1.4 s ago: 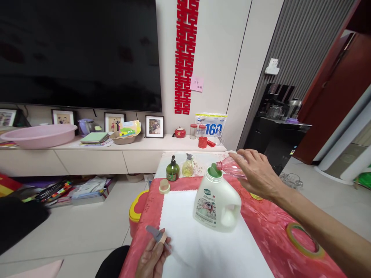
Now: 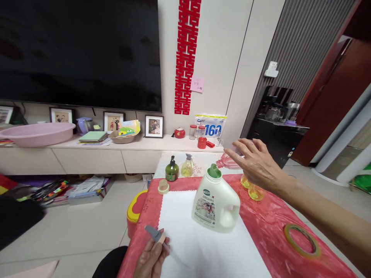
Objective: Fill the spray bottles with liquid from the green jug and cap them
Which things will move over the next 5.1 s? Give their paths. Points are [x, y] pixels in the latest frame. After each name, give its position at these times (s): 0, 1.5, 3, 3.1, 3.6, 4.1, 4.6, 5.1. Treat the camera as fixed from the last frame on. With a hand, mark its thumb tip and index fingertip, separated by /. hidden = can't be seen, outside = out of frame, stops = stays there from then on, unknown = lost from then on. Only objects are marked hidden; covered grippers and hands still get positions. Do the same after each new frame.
clear pink spray bottle: [231, 161] [239, 169] [181, 272] [182, 272] [179, 277] [181, 275] [182, 269] [181, 270]
grey spray head with pink nozzle: [155, 234] [151, 234] [163, 237] [165, 238] [177, 247] [183, 247] [185, 249] [183, 251]
left hand: [160, 244]/[160, 233] [159, 237]/[157, 232] [172, 254]/[169, 237] [174, 256]/[172, 241] [184, 264]/[182, 247] [186, 262]/[181, 250] [189, 266]/[182, 251] [181, 266]/[181, 252]
right hand: [249, 160]/[227, 151] [246, 177]/[239, 157] outside/[179, 241] outside/[180, 240] [186, 264]/[181, 244] [186, 259]/[179, 250] [183, 265]/[184, 254] [186, 265]/[179, 248]

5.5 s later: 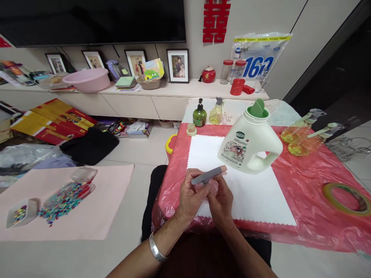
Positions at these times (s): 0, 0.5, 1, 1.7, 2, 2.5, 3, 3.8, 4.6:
clear pink spray bottle: [208, 188] [207, 188] [208, 192] [210, 193] [209, 192] [210, 190] [207, 191] [194, 157] [207, 125]
grey spray head with pink nozzle: [209, 175] [211, 175] [211, 180] [214, 182] [214, 181] [212, 180] [217, 184] [203, 138] [209, 108]
left hand: [209, 183]/[204, 177] [204, 182]/[207, 176] [200, 180]/[205, 178] [203, 182]/[207, 181] [204, 183]/[208, 180] [202, 182]/[206, 180] [208, 190]/[210, 178] [198, 181]/[184, 163] [199, 186]/[196, 174]
right hand: [206, 185]/[207, 177] [207, 186]/[205, 177] [205, 189]/[205, 181] [205, 189]/[207, 180] [208, 189]/[204, 178] [204, 190]/[206, 181] [207, 190]/[207, 183] [210, 138]/[210, 140] [208, 110]/[216, 107]

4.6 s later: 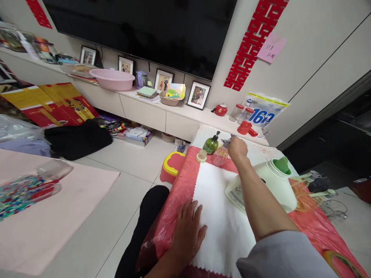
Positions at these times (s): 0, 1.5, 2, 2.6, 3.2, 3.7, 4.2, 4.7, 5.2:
ribbed yellow spray bottle: [304, 202] [303, 203] [315, 211] [249, 251] [235, 258] [234, 246] [237, 247] [323, 208] [305, 174]
grey spray head with pale green trigger: [329, 194] [325, 195] [365, 211] [287, 218] [271, 225] [260, 214] [233, 174] [202, 192] [196, 195]
left hand: [202, 224]/[202, 207] [195, 222]/[197, 208] [193, 219]/[199, 209] [210, 228]/[213, 219] [280, 254]/[255, 226] [268, 240]/[250, 218] [253, 194]/[230, 175] [208, 201]/[202, 192] [201, 204]/[196, 194]
right hand: [226, 145]/[232, 144] [298, 195]/[310, 198] [308, 207]/[318, 207] outside/[244, 223] outside/[228, 232] [242, 277]/[231, 220] [238, 267]/[239, 223] [311, 214]/[330, 192] [317, 183]/[317, 162]

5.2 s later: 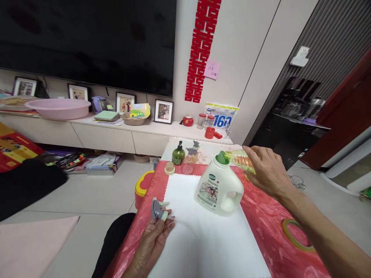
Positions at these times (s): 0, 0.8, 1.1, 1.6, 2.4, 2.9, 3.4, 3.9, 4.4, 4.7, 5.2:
ribbed yellow spray bottle: [242, 161] [239, 153] [239, 150] [239, 149] [218, 236] [194, 236] [181, 240] [181, 240] [181, 244] [182, 242] [179, 243]
grey spray head with pale green trigger: [158, 210] [159, 211] [160, 211] [158, 211] [147, 205] [162, 204] [173, 212] [175, 214] [181, 216] [182, 218] [182, 219]
left hand: [165, 219]/[163, 209] [166, 220]/[165, 211] [165, 220]/[165, 210] [165, 219]/[163, 209] [152, 208]/[148, 208] [171, 218]/[169, 207] [176, 227]/[178, 218] [177, 228]/[182, 220] [179, 232]/[181, 221] [175, 234]/[179, 224] [180, 232]/[174, 222]
right hand: [250, 166]/[245, 149] [256, 154]/[238, 143] [257, 151]/[236, 142] [251, 150]/[232, 145] [221, 244]/[216, 215] [193, 253]/[194, 214] [173, 258]/[183, 217] [187, 234]/[183, 216] [185, 230]/[180, 218] [180, 234]/[183, 226] [179, 236]/[174, 222]

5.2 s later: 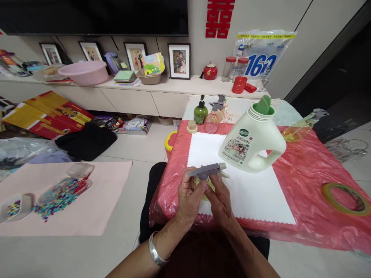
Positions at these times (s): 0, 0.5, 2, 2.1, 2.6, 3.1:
grey spray head with pale green trigger: [206, 171] [206, 182] [207, 173] [209, 173] [210, 174] [212, 174]
left hand: [205, 180]/[199, 172] [207, 180]/[202, 174] [204, 179]/[205, 176] [203, 177]/[205, 178] [206, 178]/[203, 178] [205, 181]/[202, 176]
right hand: [204, 183]/[199, 171] [205, 185]/[206, 174] [214, 184]/[208, 174] [210, 185]/[209, 175] [211, 184]/[206, 173] [208, 187]/[204, 176]

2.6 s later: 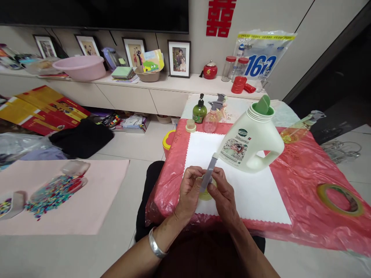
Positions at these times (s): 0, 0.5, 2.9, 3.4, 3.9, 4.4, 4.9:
ribbed yellow spray bottle: [206, 190] [207, 191] [233, 113] stops
grey spray head with pale green trigger: [209, 174] [211, 175] [243, 96] stops
ribbed yellow spray bottle: [292, 134] [292, 134] [292, 134] [292, 134] [292, 134] [293, 137] [314, 181]
grey spray head with pale green trigger: [317, 116] [317, 116] [317, 116] [317, 116] [313, 119] [327, 117] outside
right hand: [210, 184]/[204, 172] [206, 187]/[202, 176] [237, 102]/[236, 100] [245, 115]/[245, 114] [299, 133]/[305, 133] [297, 128]/[301, 128] [320, 186]/[315, 161]

